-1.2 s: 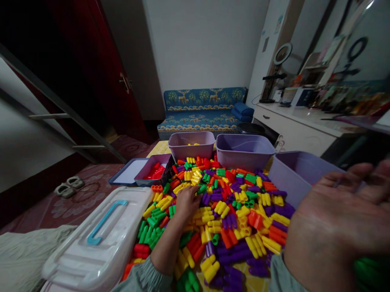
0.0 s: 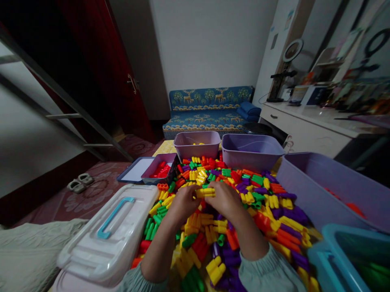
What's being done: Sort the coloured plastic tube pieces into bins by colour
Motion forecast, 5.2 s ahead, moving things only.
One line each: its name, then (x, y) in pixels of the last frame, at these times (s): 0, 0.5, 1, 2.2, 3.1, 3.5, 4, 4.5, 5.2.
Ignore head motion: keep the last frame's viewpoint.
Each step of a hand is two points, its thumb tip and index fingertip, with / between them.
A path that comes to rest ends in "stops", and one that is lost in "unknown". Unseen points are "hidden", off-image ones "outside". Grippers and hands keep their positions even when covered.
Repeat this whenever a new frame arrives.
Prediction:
yellow tube piece: (206, 192) (218, 189) (214, 185) (209, 184) hidden hidden hidden hidden hidden
green tube piece: hidden hidden hidden hidden hidden hidden (212, 197) (213, 192) (356, 176)
left hand: (199, 201)/(204, 192) (195, 184)/(195, 182) (206, 196)/(205, 184) (208, 197)/(208, 191) (207, 197)/(208, 191) (206, 192)/(210, 190) (207, 195)/(208, 192) (207, 196)/(209, 191) (216, 211)/(214, 195)
right hand: (209, 199)/(208, 193) (214, 191)/(215, 192) (214, 189)/(212, 187) (211, 182)/(209, 176) (213, 180)/(211, 177) (211, 192)/(208, 178) (211, 195)/(213, 195) (217, 194)/(215, 191) (332, 173)/(333, 169)

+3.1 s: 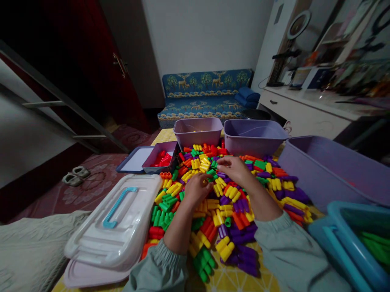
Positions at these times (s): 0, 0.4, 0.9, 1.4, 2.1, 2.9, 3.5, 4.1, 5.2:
green tube piece: hidden hidden (217, 183) (218, 178) (383, 153) hidden hidden hidden hidden
purple tube piece: hidden hidden hidden hidden hidden hidden (214, 167) (216, 164) (258, 119)
left hand: (212, 183)/(213, 177) (211, 178)/(215, 176) (212, 181)/(213, 178) (212, 182)/(213, 177) (222, 196)/(218, 181) (228, 173)/(227, 158) (217, 170)/(216, 164) (219, 165)/(216, 162) (218, 178)/(218, 175)
right hand: (217, 166)/(215, 163) (216, 178)/(212, 164) (216, 181)/(217, 181) (222, 180)/(219, 177) (355, 151)/(356, 147) (321, 144)/(316, 141) (230, 163)/(227, 162) (218, 171)/(215, 167) (247, 135)/(241, 139)

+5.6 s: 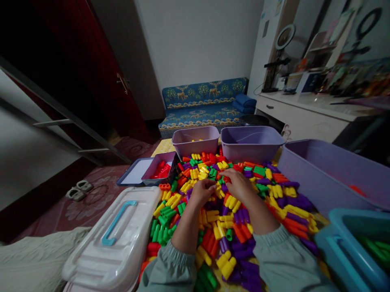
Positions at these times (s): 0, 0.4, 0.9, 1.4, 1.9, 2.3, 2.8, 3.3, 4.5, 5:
orange tube piece: hidden (221, 181) (223, 172) (365, 191) hidden hidden hidden hidden hidden hidden
red tube piece: hidden hidden hidden hidden hidden hidden (222, 195) (219, 178) (218, 175) (209, 170)
left hand: (217, 187)/(217, 184) (224, 184)/(220, 176) (216, 174)/(214, 169) (212, 175)/(211, 172) (209, 182)/(210, 173) (214, 191)/(214, 184) (215, 194)/(217, 187) (217, 181)/(213, 170) (224, 183)/(220, 173) (211, 172)/(207, 171)
right hand: (229, 182)/(219, 176) (220, 174)/(222, 176) (224, 173)/(225, 173) (273, 155)/(269, 155) (226, 189)/(223, 179) (226, 197)/(224, 184) (224, 202)/(220, 183) (217, 182)/(214, 173) (217, 172)/(219, 184) (219, 172)/(219, 179)

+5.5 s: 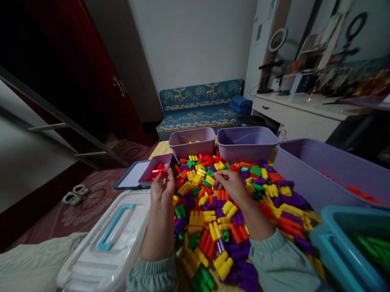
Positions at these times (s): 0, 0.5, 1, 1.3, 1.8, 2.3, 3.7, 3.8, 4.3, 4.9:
right hand: (215, 174)/(213, 178) (213, 180)/(210, 178) (212, 186)/(207, 184) (213, 185)/(212, 184) (214, 188)/(210, 180) (213, 185)/(211, 182) (202, 144)/(203, 139) (206, 155)/(205, 152) (223, 188)/(216, 182) (215, 191)/(213, 188)

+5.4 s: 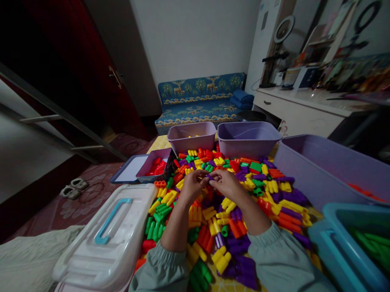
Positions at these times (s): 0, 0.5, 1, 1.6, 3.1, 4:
purple tube piece: (208, 178) (221, 179) hidden hidden hidden hidden
left hand: (210, 179)/(210, 174) (194, 183)/(193, 178) (201, 188)/(198, 178) (205, 181)/(202, 167) (199, 182)/(211, 172) (201, 186)/(213, 176)
right hand: (211, 182)/(208, 179) (219, 181)/(221, 181) (224, 182)/(223, 179) (222, 174)/(222, 173) (218, 183)/(217, 182) (228, 161)/(226, 158)

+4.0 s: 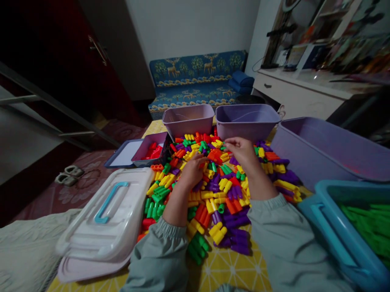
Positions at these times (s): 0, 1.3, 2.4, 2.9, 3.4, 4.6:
bunch of mixed-colour tube pieces: hidden (176, 212) (179, 227) (188, 233) (194, 223) (180, 199)
left hand: (198, 169)/(211, 159) (172, 219)/(174, 194) (165, 242)/(164, 220) (184, 244)/(180, 218) (207, 248)/(184, 208) (177, 193)/(178, 180)
right hand: (226, 144)/(224, 142) (213, 165)/(211, 163) (211, 168)/(211, 166) stops

